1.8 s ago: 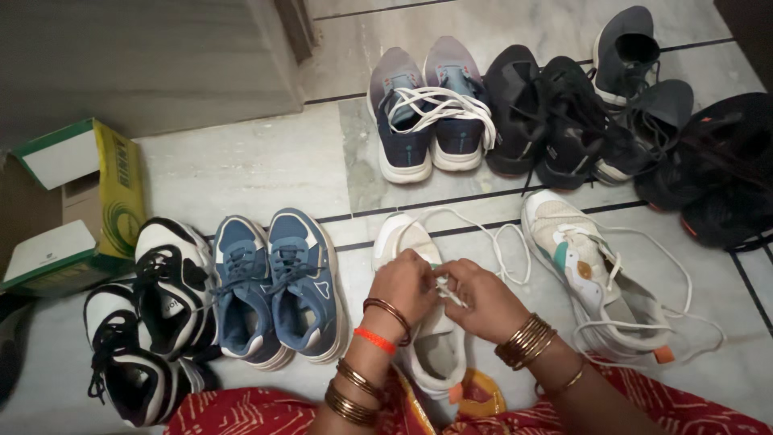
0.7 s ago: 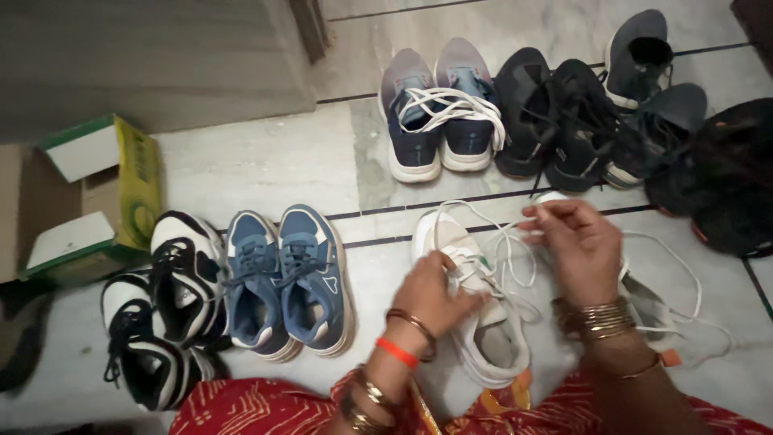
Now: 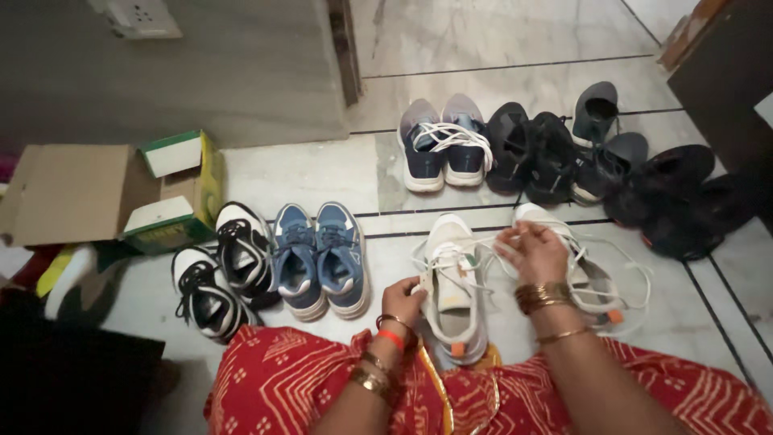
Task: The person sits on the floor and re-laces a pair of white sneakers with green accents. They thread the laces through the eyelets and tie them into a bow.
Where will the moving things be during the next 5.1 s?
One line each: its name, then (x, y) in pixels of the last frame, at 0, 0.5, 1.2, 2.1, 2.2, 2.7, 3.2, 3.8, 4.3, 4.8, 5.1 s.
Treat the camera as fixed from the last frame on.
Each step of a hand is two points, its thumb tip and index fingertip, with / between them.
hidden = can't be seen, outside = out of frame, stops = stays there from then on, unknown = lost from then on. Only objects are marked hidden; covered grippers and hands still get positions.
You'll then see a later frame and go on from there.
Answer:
white sneaker with green accents: (454, 288) (443, 305) (443, 305) (450, 296) (447, 293) (451, 295) stops
white shoelace: (459, 260) (442, 275) (439, 276) (450, 276) (448, 275) (452, 268) (442, 277) (435, 276) (450, 274) stops
left hand: (425, 290)/(425, 279) (426, 301)/(422, 286) (421, 293)/(425, 283) (419, 288)/(418, 284) (419, 289)/(418, 284) (420, 287)/(420, 283) (394, 284)/(396, 284) (300, 264)/(297, 264) (440, 299)/(437, 290) (364, 269)/(367, 267) (382, 269)/(374, 256)
right hand: (520, 226)/(516, 225) (429, 287)/(432, 288) (432, 288)/(429, 286) (461, 242)/(456, 239) (456, 240)/(456, 239) (471, 204)/(470, 219) (470, 291)/(475, 274) (481, 294)/(486, 259) (479, 296)/(491, 267) stops

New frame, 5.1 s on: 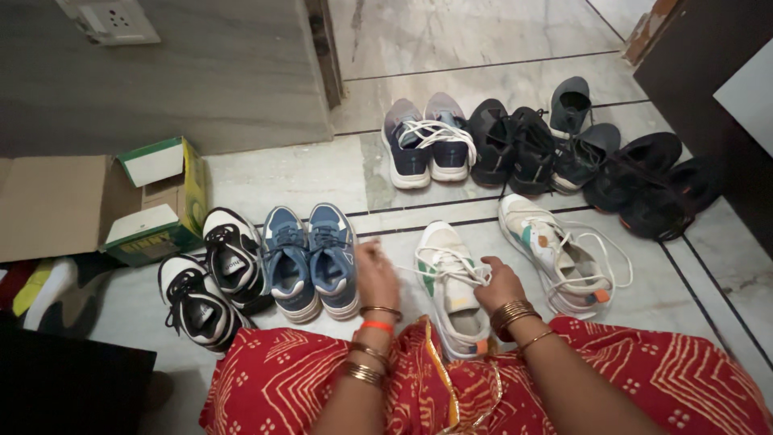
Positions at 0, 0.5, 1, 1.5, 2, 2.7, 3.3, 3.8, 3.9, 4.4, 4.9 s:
white shoelace: (444, 268) (446, 268) (445, 266) (439, 262) (445, 265) (444, 269) (450, 259) (454, 255) (453, 259) (446, 262) (439, 265)
left hand: (382, 260)/(374, 247) (434, 285)/(429, 277) (411, 269)/(409, 274) (376, 252)/(378, 252) (428, 281)/(420, 283) (434, 272)/(424, 286) (430, 275)/(420, 288) (432, 271)/(427, 275) (434, 271)/(427, 275) (415, 265)/(412, 268) (354, 245)/(360, 246)
right hand: (480, 287)/(485, 260) (467, 286)/(474, 268) (471, 282)/(475, 275) (472, 283)/(477, 275) (461, 266)/(467, 264) (460, 283)/(453, 271) (482, 225)/(472, 234) (475, 235)/(469, 224) (473, 246)/(475, 224) (474, 287)/(473, 267) (480, 287)/(477, 264)

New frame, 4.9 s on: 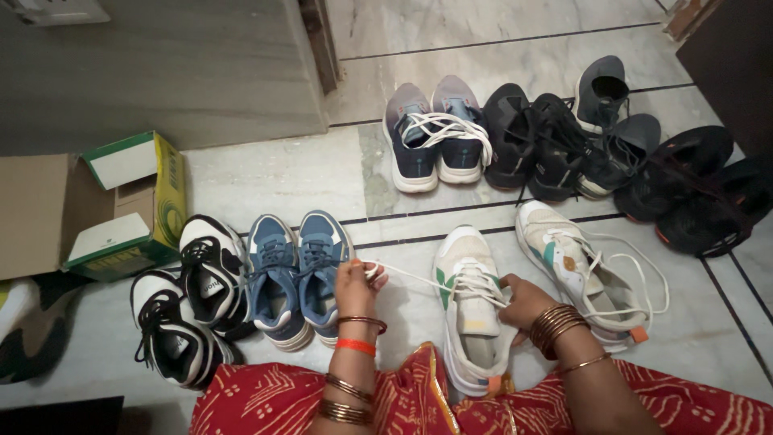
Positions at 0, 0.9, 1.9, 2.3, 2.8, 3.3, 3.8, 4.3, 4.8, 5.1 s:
white shoelace: (453, 285) (448, 284) (468, 277) (458, 272) (454, 251) (458, 256) (452, 259) stops
left hand: (356, 260)/(363, 261) (352, 256)/(358, 256) (425, 262)/(432, 255) (400, 251)/(405, 247) (345, 244)/(331, 226) (469, 282)/(466, 264) (480, 294)/(477, 289) (479, 301)/(467, 272) (473, 296)/(467, 270) (472, 293)/(468, 270)
right hand: (502, 319)/(498, 286) (497, 314)/(493, 284) (490, 264)/(477, 244) (491, 266)/(488, 274) (539, 264)/(536, 273) (534, 238)/(526, 250) (521, 250)/(520, 241) (500, 292)/(497, 290) (492, 292)/(492, 288) (489, 290)/(486, 286)

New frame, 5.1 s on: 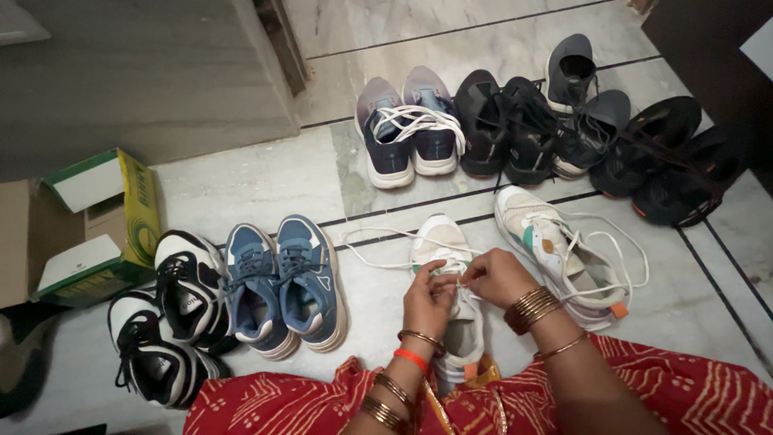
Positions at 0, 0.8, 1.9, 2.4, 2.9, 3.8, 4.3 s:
white shoelace: (432, 259) (436, 267) (453, 283) (442, 277) (444, 268) stops
left hand: (453, 287)/(447, 265) (420, 282)/(417, 257) (441, 301)/(419, 276) (429, 306)/(423, 297) (421, 305)/(418, 289) (432, 305)/(426, 283) (422, 287)/(419, 286)
right hand: (469, 283)/(466, 279) (469, 296)/(459, 276) (467, 247)/(461, 242) (452, 275)/(450, 272) (438, 291)/(439, 287) stops

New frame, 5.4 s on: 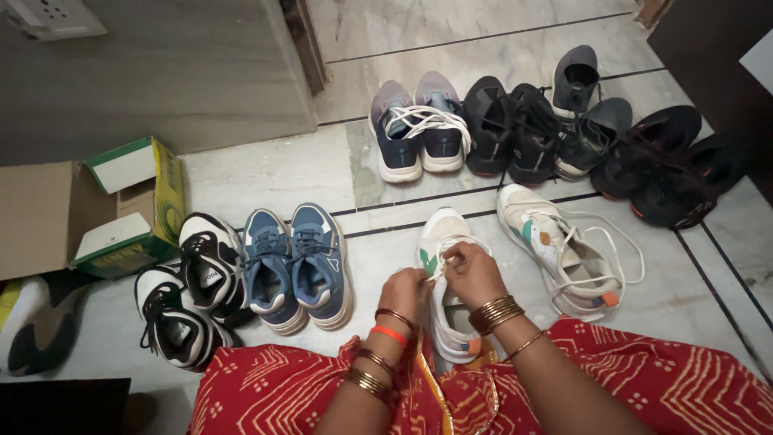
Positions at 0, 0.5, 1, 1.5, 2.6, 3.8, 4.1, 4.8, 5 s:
left hand: (431, 281)/(428, 279) (401, 266)/(408, 270) (394, 259)/(400, 268) (385, 260)/(392, 265) (335, 252)/(339, 248) (341, 235)/(343, 230) (448, 243)/(456, 221) (471, 286)/(458, 276) (459, 284)/(449, 273)
right hand: (448, 267)/(448, 258) (473, 285)/(477, 253) (454, 286)/(482, 234) (456, 284)/(461, 262) (485, 269)/(481, 248) (520, 250)/(514, 235) (477, 260)/(463, 244) (500, 228)/(498, 227) (483, 267)/(481, 263)

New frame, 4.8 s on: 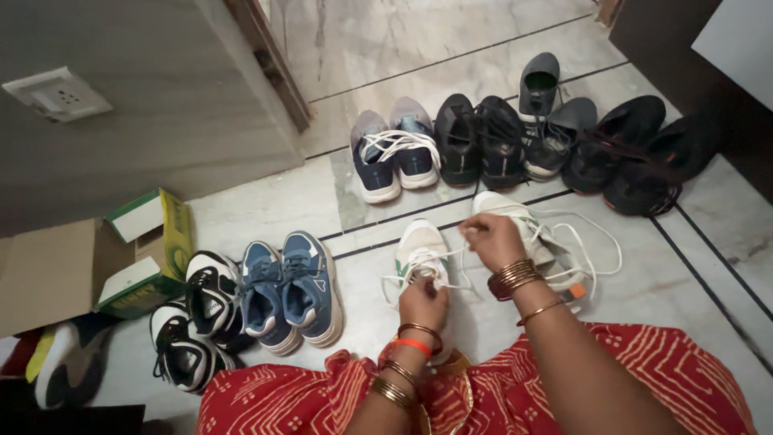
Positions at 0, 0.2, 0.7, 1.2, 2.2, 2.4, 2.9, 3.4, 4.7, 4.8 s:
white sneaker with green accents: (424, 288) (424, 286) (423, 287) (423, 288) (425, 282) (420, 282) (418, 281) (417, 285) (428, 260) (427, 258)
left hand: (445, 288)/(434, 281) (437, 288)/(429, 278) (435, 295)/(430, 277) (433, 294)/(422, 271) (415, 302)/(412, 288) (409, 305)/(415, 293) (410, 301)/(409, 299) (408, 306)/(408, 298) (393, 290)/(391, 290) (393, 288)/(391, 289)
right hand: (464, 232)/(463, 231) (455, 269)/(453, 266) (452, 270)/(452, 266) (477, 199)/(475, 192) (503, 183)/(504, 177) (512, 179)/(513, 173) (492, 192)/(492, 186) (445, 257)/(444, 257) (452, 341)/(440, 319) (440, 310)/(440, 304)

